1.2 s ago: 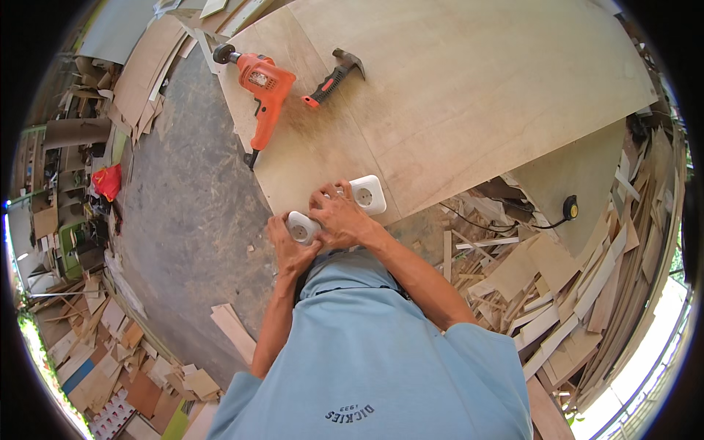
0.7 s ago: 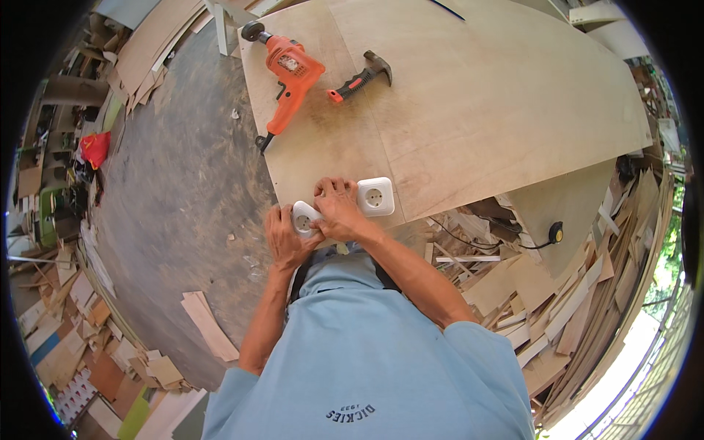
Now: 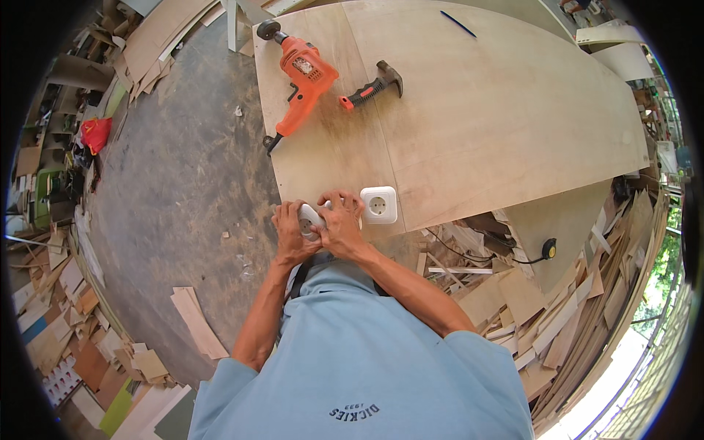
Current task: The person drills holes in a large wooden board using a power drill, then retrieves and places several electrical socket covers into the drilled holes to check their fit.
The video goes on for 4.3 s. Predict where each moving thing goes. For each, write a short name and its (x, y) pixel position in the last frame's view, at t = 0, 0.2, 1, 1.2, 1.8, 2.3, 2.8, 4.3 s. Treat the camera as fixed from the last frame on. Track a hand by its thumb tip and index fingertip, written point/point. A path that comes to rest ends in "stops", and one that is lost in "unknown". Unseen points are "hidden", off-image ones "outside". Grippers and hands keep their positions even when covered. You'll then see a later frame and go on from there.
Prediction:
white square electrical socket: (310, 221) (308, 222) (307, 222) (303, 221) (289, 211) (294, 230) (332, 233) (336, 197)
white square electrical socket: (378, 206) (378, 206) (378, 206) (378, 206) (378, 206) (378, 206) (378, 206) (423, 196)
left hand: (320, 230)/(304, 204) (316, 230)/(303, 205) (319, 224)/(302, 203) (315, 221)/(296, 205) (290, 196)/(282, 198) (294, 220)/(304, 206) (344, 237)/(330, 203) (350, 186)/(350, 180)
right hand: (312, 230)/(319, 218) (309, 230)/(316, 218) (311, 222)/(318, 216) (311, 222)/(316, 216) (341, 216)/(343, 187) (356, 232)/(343, 197) (359, 229)/(340, 200) (429, 197)/(424, 194)

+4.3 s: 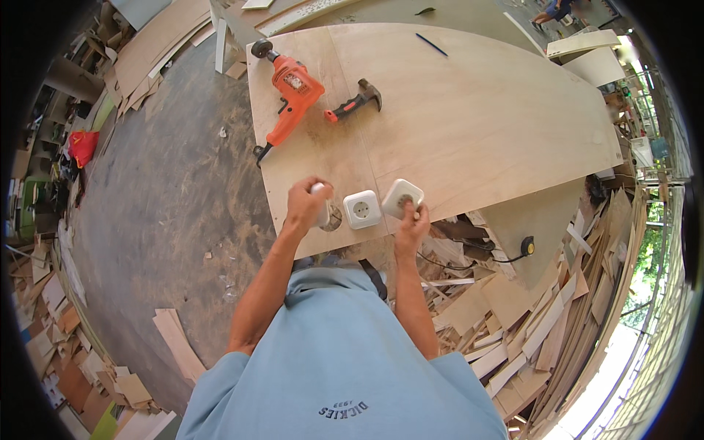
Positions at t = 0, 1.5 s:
white square electrical socket: (321, 205) (186, 239)
white square electrical socket: (362, 209) (218, 220)
white square electrical socket: (403, 199) (190, 269)
left hand: (334, 194)/(333, 189) (183, 238)/(192, 221)
right hand: (408, 203)/(403, 201) (207, 221)/(221, 212)

